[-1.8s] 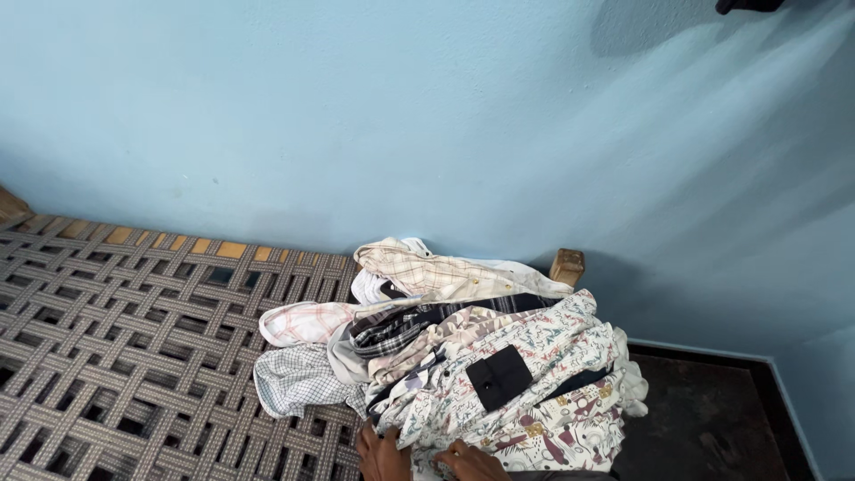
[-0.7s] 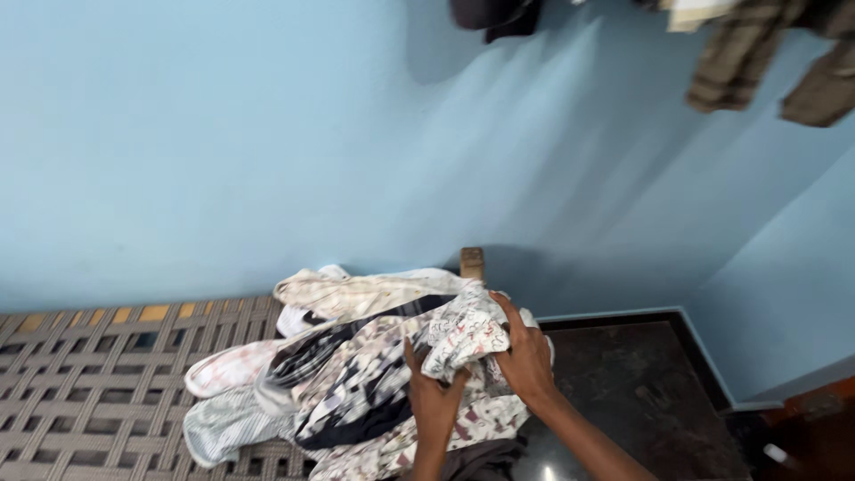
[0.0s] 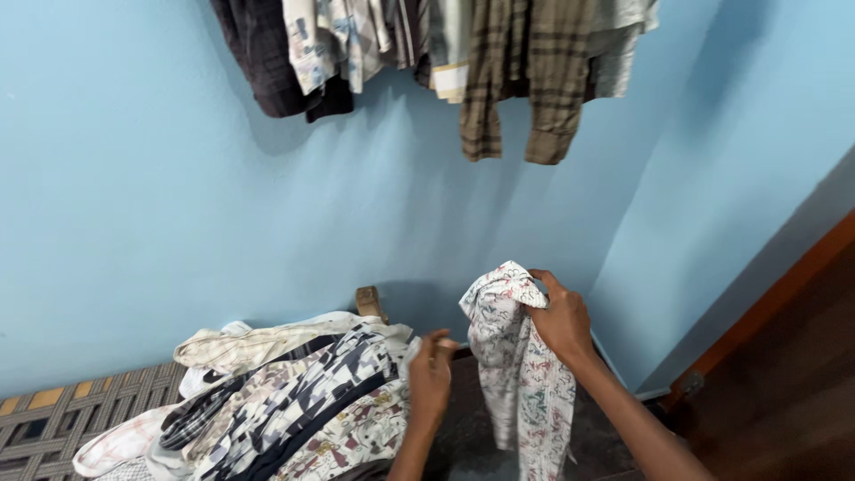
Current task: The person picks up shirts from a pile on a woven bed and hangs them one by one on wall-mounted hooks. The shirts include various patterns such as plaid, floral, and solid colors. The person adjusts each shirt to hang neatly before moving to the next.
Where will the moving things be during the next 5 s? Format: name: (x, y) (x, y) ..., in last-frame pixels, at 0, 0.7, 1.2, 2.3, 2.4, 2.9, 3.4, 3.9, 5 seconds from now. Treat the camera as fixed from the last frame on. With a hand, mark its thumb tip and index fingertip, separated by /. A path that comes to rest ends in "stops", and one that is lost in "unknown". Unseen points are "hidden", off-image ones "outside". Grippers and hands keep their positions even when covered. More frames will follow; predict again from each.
white scribble-print shirt: (521, 354) (544, 343) (417, 339) (382, 269) (397, 245) (471, 92) (516, 72) outside outside
left hand: (444, 347)/(446, 338) (446, 288)/(451, 265) (349, 218)/(357, 207) (226, 160)/(251, 126) (256, 128)/(269, 86) outside outside outside outside
right hand: (527, 308)/(531, 276) (584, 291)/(590, 260) (461, 277)/(467, 232) outside outside outside outside outside unknown

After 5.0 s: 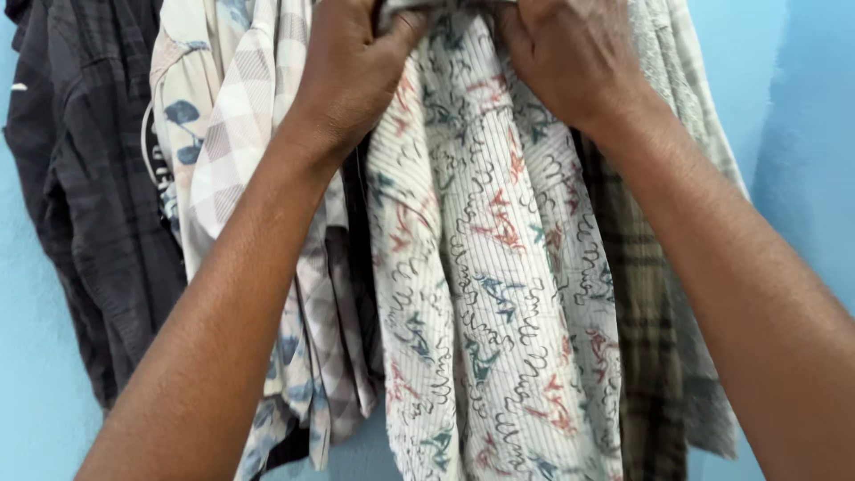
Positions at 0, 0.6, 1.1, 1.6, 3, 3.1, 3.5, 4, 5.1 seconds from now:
white scribble-print shirt: (494, 254) (482, 128) (477, 86) (483, 78) (481, 87) (484, 87) (481, 92) (477, 92) (459, 93)
left hand: (431, 11)/(427, 9) outside outside outside outside outside outside outside outside

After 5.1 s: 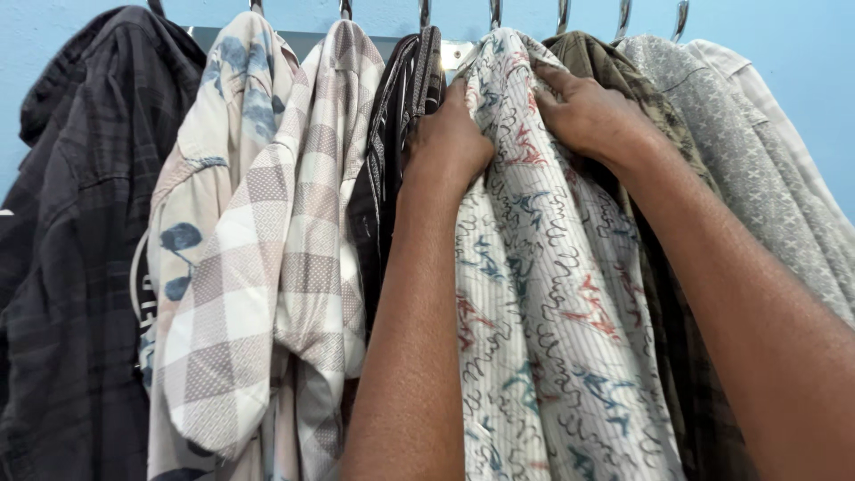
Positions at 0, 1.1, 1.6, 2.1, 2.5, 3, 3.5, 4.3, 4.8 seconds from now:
white scribble-print shirt: (548, 274) (568, 378) (551, 441) (565, 466) outside stops
left hand: (483, 152)/(457, 82) (435, 209)/(436, 137) (400, 303)/(426, 175) (414, 432)/(450, 348) outside unknown
right hand: (538, 94)/(546, 66) (605, 214)/(587, 115) (680, 259)/(609, 165) (701, 378)/(632, 243) outside/(764, 310) outside unknown

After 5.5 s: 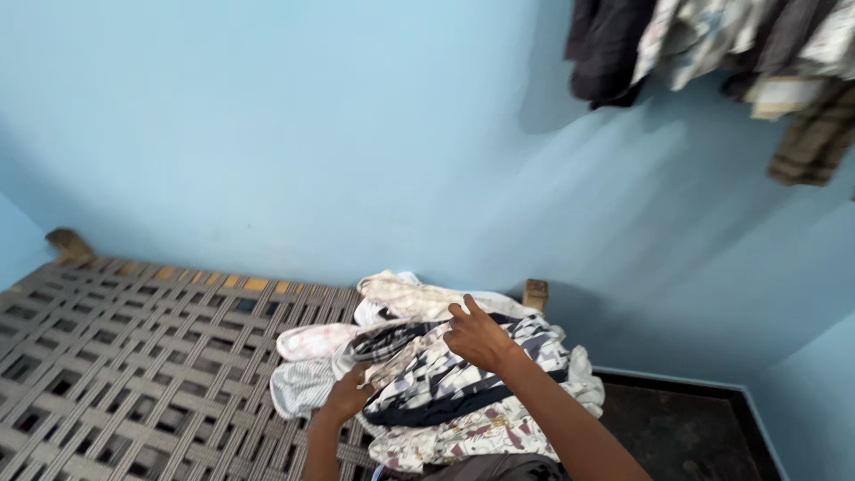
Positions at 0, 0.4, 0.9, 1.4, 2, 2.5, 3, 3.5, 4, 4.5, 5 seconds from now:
navy and white plaid shirt with lettering: (401, 335) (401, 335) (401, 335) (401, 335) (410, 339) (424, 336) (438, 334) (493, 289) (585, 247) (743, 256) outside
left hand: (373, 385)/(368, 362) (366, 415)/(364, 399) (367, 417)/(365, 402) (377, 415)/(370, 391) (372, 415)/(358, 391) (380, 385)/(377, 355) (416, 340)/(403, 329) (444, 261)/(440, 242) (540, 145)/(542, 132) (757, 119)/(742, 79) outside
right hand: (461, 341)/(463, 340) (421, 374)/(424, 373) (405, 387)/(408, 389) (391, 385)/(380, 373) (396, 383)/(394, 387) (406, 368)/(404, 365) (450, 301)/(448, 306) (517, 227)/(517, 241) (634, 116)/(682, 89) outside outside

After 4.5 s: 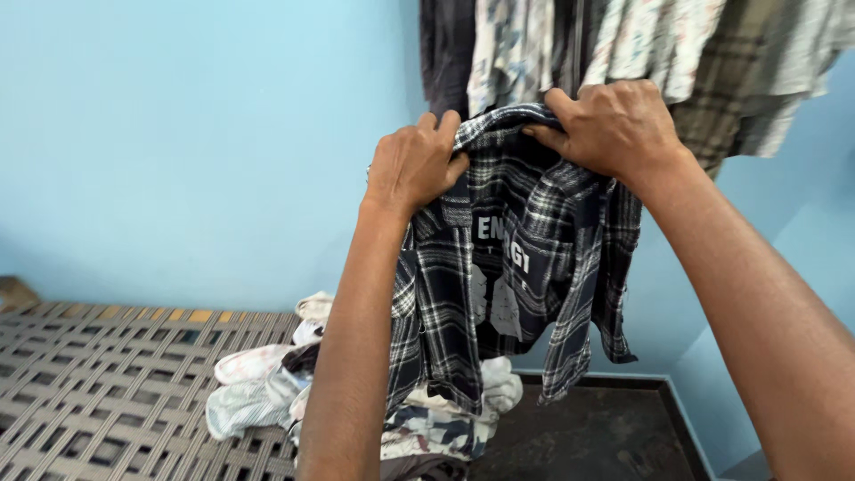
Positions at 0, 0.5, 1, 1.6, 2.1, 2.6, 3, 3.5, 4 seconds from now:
navy and white plaid shirt with lettering: (505, 254) (638, 223) (757, 203) (786, 126) (734, 59) (692, 1) outside outside outside
left hand: (464, 158)/(442, 133) (649, 86)/(617, 46) outside outside outside outside outside outside outside
right hand: (531, 135)/(573, 112) (749, 65)/(825, 26) outside outside outside outside outside unknown

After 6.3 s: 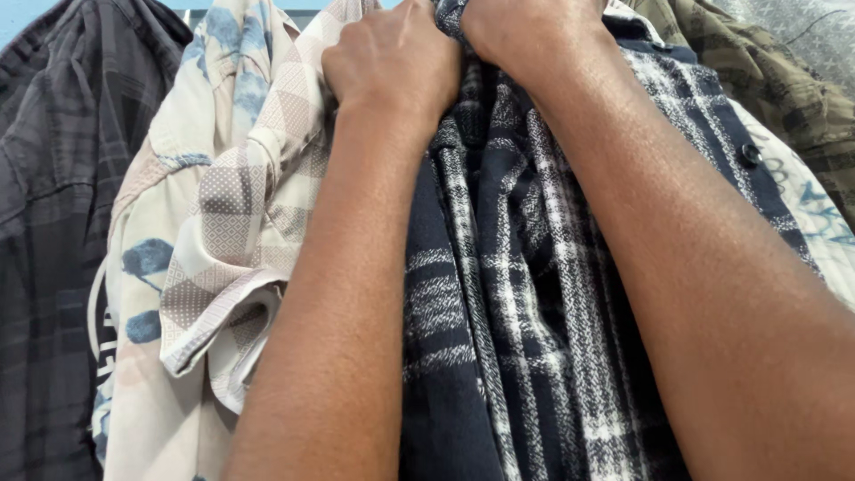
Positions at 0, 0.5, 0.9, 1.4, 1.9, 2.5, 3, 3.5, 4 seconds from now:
navy and white plaid shirt with lettering: (541, 274) (514, 294) (533, 297) (532, 327) (504, 380) (517, 398) (519, 399) (519, 407) (530, 427)
left hand: (418, 41)/(416, 16) (416, 31)/(390, 42) (421, 56)/(412, 53) (462, 48)/(434, 90) (447, 121)/(413, 131) (410, 170)/(389, 122) (411, 181)/(380, 122) (415, 188)/(381, 124) (436, 207)/(384, 122)

